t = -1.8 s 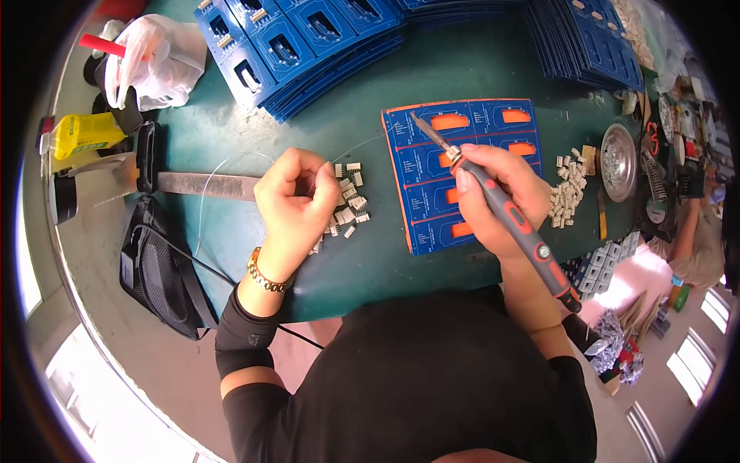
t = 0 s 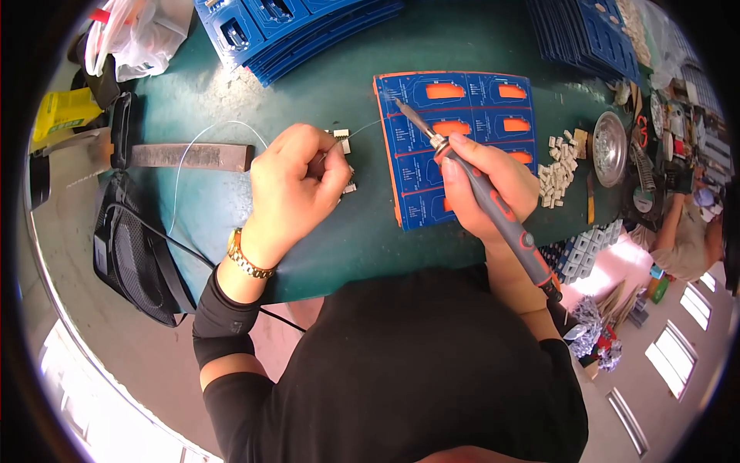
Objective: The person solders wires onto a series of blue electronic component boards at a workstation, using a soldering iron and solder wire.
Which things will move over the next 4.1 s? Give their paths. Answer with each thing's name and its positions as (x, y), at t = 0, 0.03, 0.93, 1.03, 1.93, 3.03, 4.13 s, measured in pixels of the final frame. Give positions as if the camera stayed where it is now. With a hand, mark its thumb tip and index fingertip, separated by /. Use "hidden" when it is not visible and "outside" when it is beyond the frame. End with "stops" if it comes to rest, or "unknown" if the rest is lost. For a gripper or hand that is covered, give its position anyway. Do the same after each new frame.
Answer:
gray and orange soldering iron: (479, 188) (481, 188) (476, 211) (476, 213) (490, 246) (474, 253) (475, 286)
thin solder wire: (283, 150) (284, 152) (293, 167) (294, 167) (300, 183) (298, 180) (301, 191)
left hand: (332, 149)/(328, 157) (331, 153)/(326, 161) (340, 170)/(336, 177) (343, 169)/(339, 176) (352, 190)/(346, 197) (366, 193)/(360, 198) (372, 215)/(363, 220)
right hand: (446, 157)/(449, 131) (450, 161)/(454, 136) (445, 187)/(452, 163) (447, 188)/(451, 166) (462, 222)/(469, 199) (446, 233)/(454, 210) (451, 258)/(456, 244)

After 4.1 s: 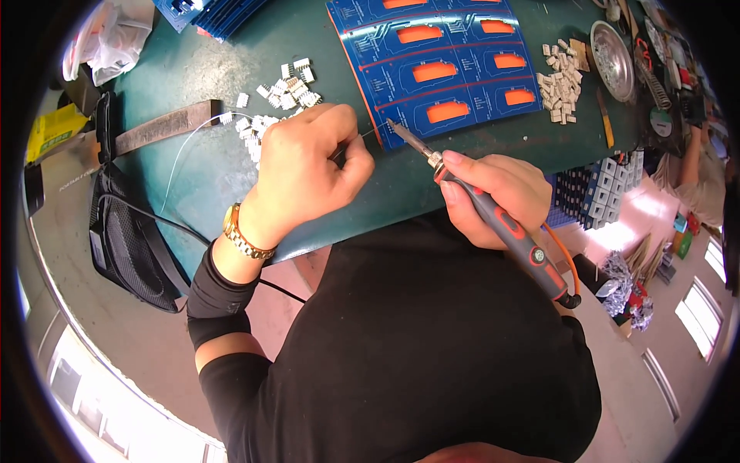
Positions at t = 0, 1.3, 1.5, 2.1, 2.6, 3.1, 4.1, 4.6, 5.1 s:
gray and orange soldering iron: (483, 206) (505, 209) (524, 195) (577, 137) (570, 144) (555, 181) (559, 191) (551, 147) (549, 144)
thin solder wire: (266, 130) (275, 123) (273, 117) (402, 133) (346, 102) (341, 110) (354, 106) (342, 83) (345, 90)
left hand: (350, 145)/(338, 149) (362, 128)/(351, 134) (344, 119)/(341, 124) (497, 138)/(501, 132) (421, 127)/(426, 118) (420, 131)/(428, 126) (440, 117)/(441, 109) (437, 80)/(429, 71) (443, 85)/(438, 77)
right hand: (450, 179)/(447, 150) (465, 182)/(476, 158) (478, 180)/(493, 138) (531, 128)/(554, 113) (547, 133)/(550, 100) (527, 161)/(530, 139) (531, 174)/(541, 147) (521, 120)/(526, 96) (515, 120)/(522, 96)

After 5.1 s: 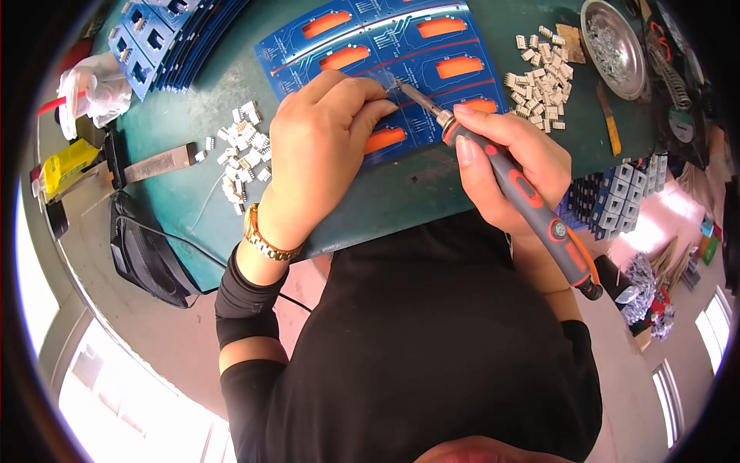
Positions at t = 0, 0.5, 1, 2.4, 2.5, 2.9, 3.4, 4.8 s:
gray and orange soldering iron: (499, 168) (496, 178) (514, 175) (519, 171) (532, 162) (535, 124) (496, 108) (509, 121)
thin solder wire: (277, 133) (280, 142) (256, 138) (284, 133) (265, 133) (289, 93) (262, 108) (246, 129)
left hand: (383, 106)/(374, 99) (382, 107)/(378, 96) (328, 125)/(329, 112) (347, 117)/(353, 108) (335, 106)/(336, 94) (363, 59)/(365, 49) (338, 65)/(337, 61) (317, 101)/(312, 87)
right hand: (459, 141)/(460, 113) (459, 151)/(459, 122) (476, 147)/(474, 117) (488, 145)/(483, 117) (501, 140)/(496, 111) (499, 95)/(497, 69) (446, 78)/(444, 52) (466, 93)/(465, 67)

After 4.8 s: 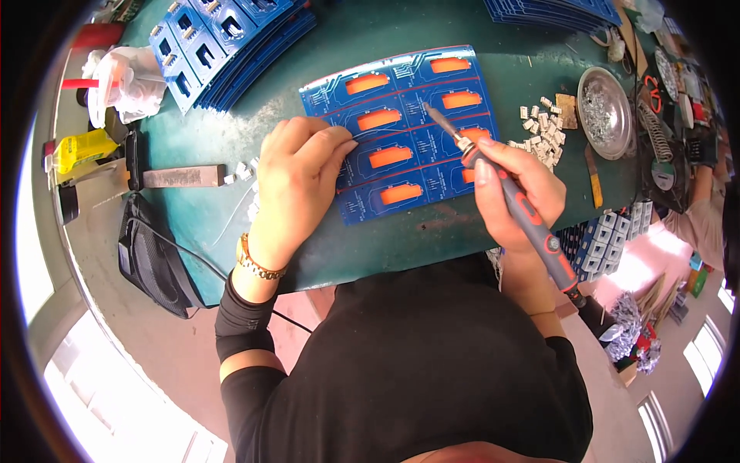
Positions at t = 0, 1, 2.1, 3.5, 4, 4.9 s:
gray and orange soldering iron: (506, 188) (496, 120) (492, 150) (670, 191) (668, 178) (668, 178)
thin solder wire: (283, 164) (284, 134) (283, 139) (263, 117) (249, 187) (219, 205)
blue circuit board panel: (405, 131) (405, 131) (405, 131) (390, 127) (448, 66) outside
left hand: (349, 150)/(347, 138) (349, 94)/(343, 94) (364, 91)/(363, 87) (300, 103)/(284, 97) (304, 105)/(299, 110) (566, 2)/outside
right hand: (475, 162)/(477, 141) (453, 102)/(450, 79) (445, 119)/(448, 101) (663, 158)/(665, 152) (511, 222)/(506, 164) (628, 44)/(623, 41)

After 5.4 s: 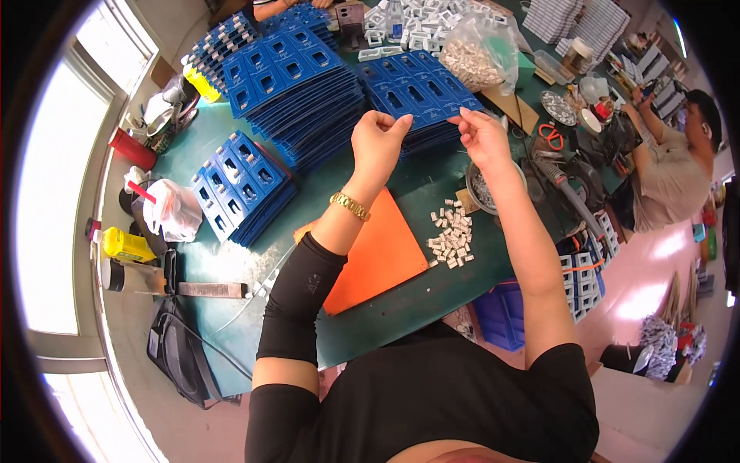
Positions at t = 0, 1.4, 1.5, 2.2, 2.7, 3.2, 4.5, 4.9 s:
orange plastic tray: (365, 249) (365, 249) (365, 249) (336, 260) (228, 191) (238, 178) (242, 181) (236, 178)
blue circuit board panel: (237, 182) (237, 182) (237, 182) (237, 182) hidden hidden (244, 195) (240, 190)
left hand: (409, 119)/(394, 130) (394, 131)/(393, 126) (367, 174)/(366, 155) (266, 268)/(265, 247) (192, 149)/(194, 155) (215, 140)/(211, 142) (221, 145)/(217, 150) (218, 143)/(215, 148)
right hand: (460, 109)/(462, 115) (471, 121)/(464, 131) (465, 165)/(459, 170) (410, 243)/(389, 235) (250, 215)/(255, 227) (248, 194)/(251, 216) (250, 200)/(252, 210) (224, 198)/(227, 209)

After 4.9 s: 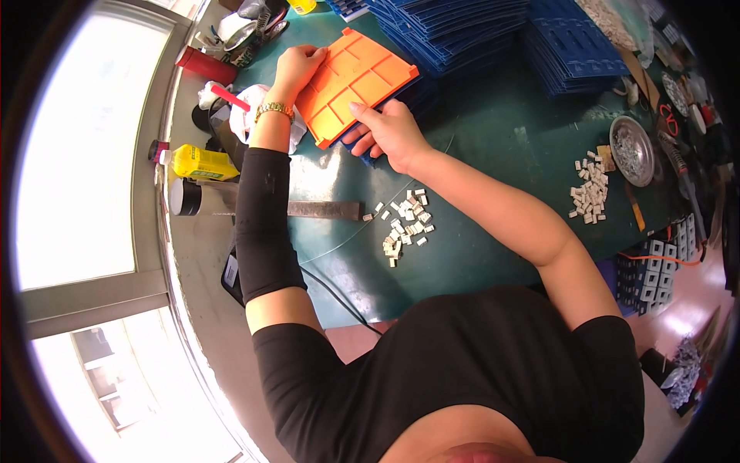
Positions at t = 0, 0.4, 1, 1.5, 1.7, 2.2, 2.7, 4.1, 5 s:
gray and orange soldering iron: (683, 177) (683, 177) (683, 177) (683, 177) (683, 177) (683, 177) (683, 177) (683, 177) (686, 248)
thin solder wire: (377, 214) (377, 214) (377, 214) (377, 214) (377, 214) (377, 214) (377, 214) (418, 186) (384, 204)
orange plastic tray: (353, 86) (347, 94) (460, 210) (535, 201) (525, 190) (509, 197) (505, 199) stops
blue circuit board panel: (360, 98) (353, 103) (455, 147) (536, 197) (527, 187) (511, 197) (508, 198) stops
left hand: (327, 48)/(320, 55) (309, 48)/(302, 56) (398, 189)/(410, 186) (462, 209)/(477, 197) (467, 212)/(485, 202) (457, 225)/(473, 219) (449, 232)/(470, 220) (443, 143)/(432, 145) (412, 190)/(412, 186)
right hand: (349, 103)/(347, 118) (353, 120)/(350, 136) (523, 202)/(507, 182) (570, 167)/(551, 146) (557, 161)/(535, 146) (543, 164)/(517, 160) (546, 170)/(521, 163) (629, 211)/(632, 197) (689, 226)/(693, 215)

